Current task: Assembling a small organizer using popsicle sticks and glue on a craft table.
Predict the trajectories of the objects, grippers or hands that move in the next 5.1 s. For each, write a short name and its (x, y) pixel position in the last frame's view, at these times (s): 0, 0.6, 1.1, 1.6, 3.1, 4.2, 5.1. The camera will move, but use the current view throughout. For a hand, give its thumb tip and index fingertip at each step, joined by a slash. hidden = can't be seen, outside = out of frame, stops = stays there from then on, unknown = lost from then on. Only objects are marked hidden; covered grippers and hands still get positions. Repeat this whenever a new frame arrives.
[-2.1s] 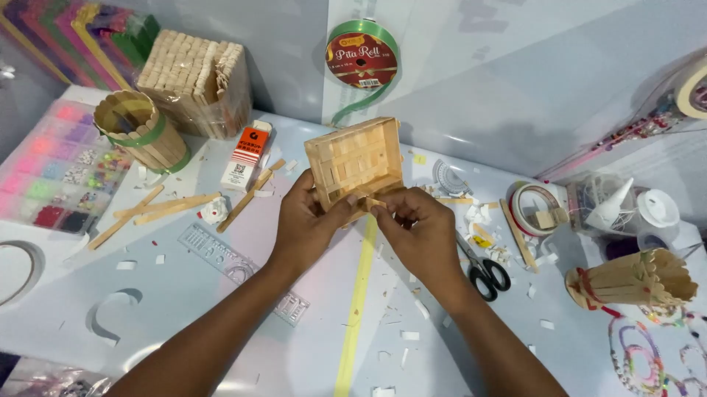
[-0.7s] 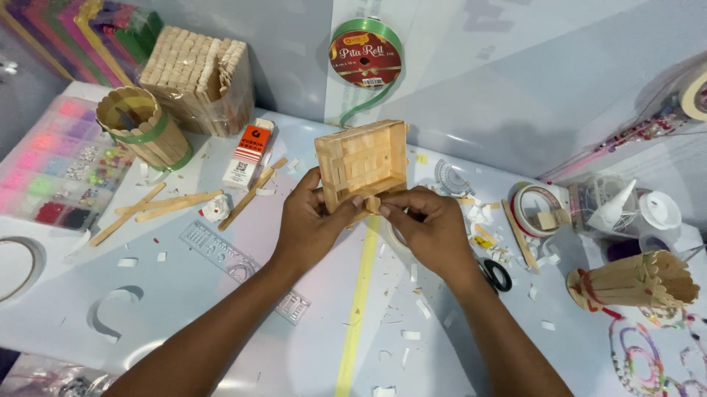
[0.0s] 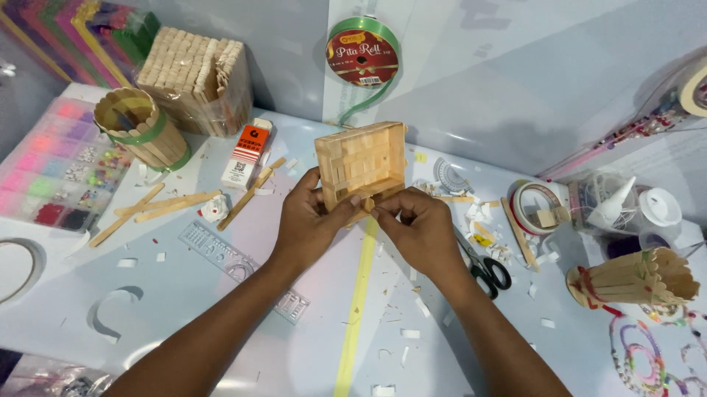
popsicle stick organizer tray: (361, 170) (361, 170) (372, 178) (370, 175) stops
right hand: (378, 213)/(374, 212) (388, 202)/(381, 203) (379, 225)/(367, 199) (376, 220)/(380, 218) (383, 205)/(389, 216) (382, 211)/(384, 218) (382, 206)/(382, 213)

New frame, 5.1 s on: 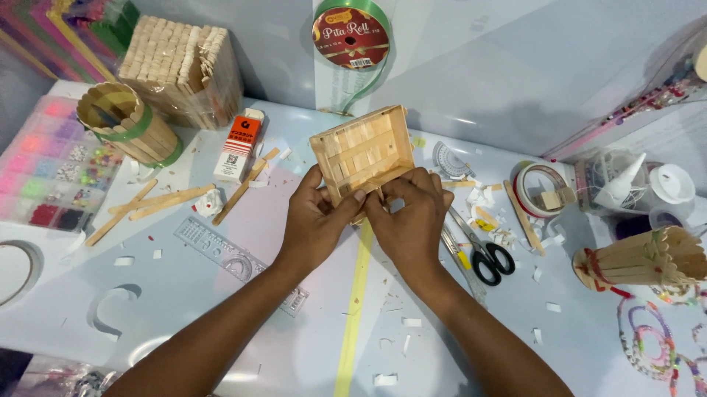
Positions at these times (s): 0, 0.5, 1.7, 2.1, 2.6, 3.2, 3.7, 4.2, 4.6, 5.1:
popsicle stick organizer tray: (363, 161) (354, 155) (360, 164) (362, 162) (362, 163) (370, 173) (365, 164) (360, 155) (407, 173) (408, 224)
left hand: (361, 193)/(351, 161) (347, 178)/(342, 157) (353, 182)/(350, 156) (355, 183)/(350, 156) (354, 186)/(352, 158) (362, 199)/(361, 165) (345, 192)/(345, 161) (345, 190)/(346, 159) (357, 197)/(361, 156) (383, 229)/(387, 190)
right hand: (378, 195)/(379, 202) (396, 187)/(389, 189) (386, 193)/(381, 192) (373, 207)/(369, 199) (390, 215)/(394, 183) (379, 216)/(368, 199) (403, 205)/(389, 168) (404, 212)/(409, 159) (459, 197)/(457, 167) (463, 199)/(452, 179)

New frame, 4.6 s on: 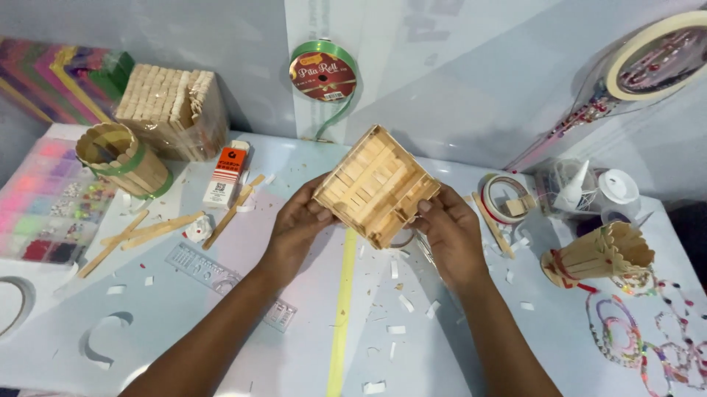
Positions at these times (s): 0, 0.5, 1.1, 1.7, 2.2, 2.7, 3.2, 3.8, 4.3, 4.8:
popsicle stick organizer tray: (377, 186) (381, 232) (382, 225) (359, 266) (355, 272) (355, 269) (361, 263) (361, 264) (361, 268) (362, 274)
left hand: (331, 210)/(334, 175) (358, 239)/(360, 203) (360, 251)/(352, 200) (361, 251)/(367, 219) (361, 252)/(365, 228) (359, 250)/(363, 228) (355, 245)/(360, 221) (355, 246)/(359, 224) (354, 248)/(358, 228) (352, 260)/(356, 231)
right hand: (424, 205)/(422, 180) (427, 206)/(416, 190) (412, 227)/(420, 192) (381, 251)/(376, 221) (376, 257)/(371, 227) (380, 253)/(371, 223) (386, 249)/(379, 218) (384, 251)/(378, 220) (380, 252)/(378, 220) (376, 254)/(368, 229)

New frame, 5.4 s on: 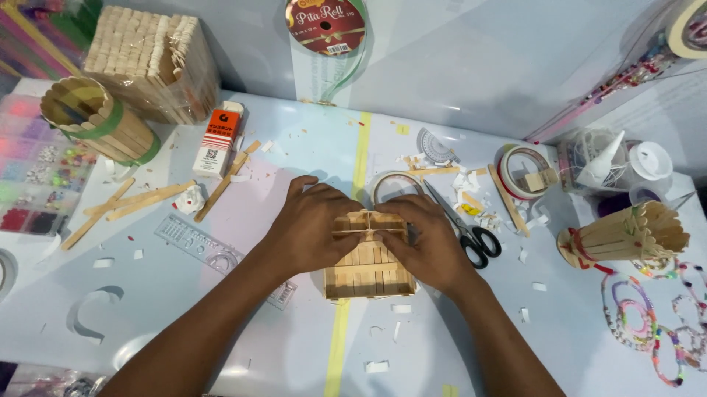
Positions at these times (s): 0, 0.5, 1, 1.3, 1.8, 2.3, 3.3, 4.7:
popsicle stick organizer tray: (369, 256) (366, 254) (379, 241) (373, 254) (368, 259) (366, 259) (367, 254) (373, 249)
left hand: (359, 239)/(361, 212) (355, 240)/(364, 201) (320, 176)/(334, 151) (357, 224)/(359, 167) (358, 245)/(366, 187) (358, 243)/(365, 189) (354, 236)/(366, 186) (359, 236)/(370, 175)
right hand: (384, 233)/(376, 206) (380, 236)/(374, 206) (392, 229)/(393, 199) (387, 236)/(387, 208) (383, 241)/(381, 214) (380, 242)/(378, 215) (381, 236)/(377, 207) (388, 230)/(384, 203)

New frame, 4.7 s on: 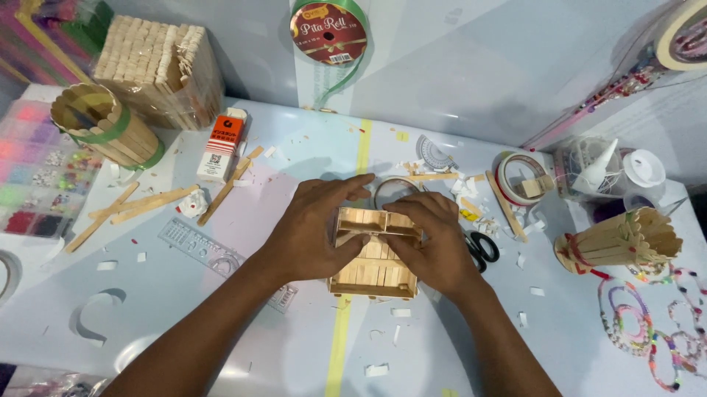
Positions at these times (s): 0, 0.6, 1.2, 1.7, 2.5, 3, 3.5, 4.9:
popsicle stick organizer tray: (374, 253) (384, 244) (385, 243) (387, 241) (383, 236) (383, 235) (376, 244) (364, 241)
left hand: (360, 240)/(371, 180) (347, 207)/(358, 179) (348, 207)/(357, 174) (349, 217)/(353, 172) (350, 213)/(347, 165) (348, 214)/(347, 166) (354, 226)/(369, 201) (346, 223)/(349, 198)
right hand: (389, 234)/(385, 208) (399, 228)/(397, 200) (399, 226)/(400, 200) (401, 225)/(401, 198) (399, 225)/(408, 185) (403, 221)/(405, 193) (397, 226)/(394, 199) (398, 223)/(403, 186)

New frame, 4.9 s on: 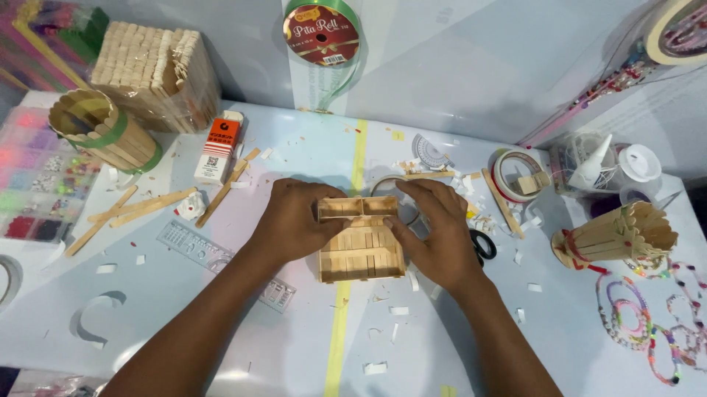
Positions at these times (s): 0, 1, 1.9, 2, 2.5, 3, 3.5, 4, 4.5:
popsicle stick organizer tray: (360, 239) (363, 237) (379, 246) (383, 250) (383, 253) (383, 250) (383, 250) (382, 242) (369, 200)
left hand: (342, 221)/(345, 197) (350, 224)/(350, 203) (365, 230)/(356, 195) (353, 216)/(357, 190) (353, 225)/(360, 199) (354, 224)/(362, 198) (355, 222)/(364, 205) (355, 224)/(358, 200) (329, 186)/(308, 161)
right hand: (393, 220)/(397, 184) (419, 194)/(395, 188) (398, 207)/(394, 195) (397, 210)/(391, 198) (394, 217)/(388, 196) (396, 215)/(388, 194) (395, 215)/(388, 194) (403, 216)/(400, 182) (398, 228)/(420, 194)

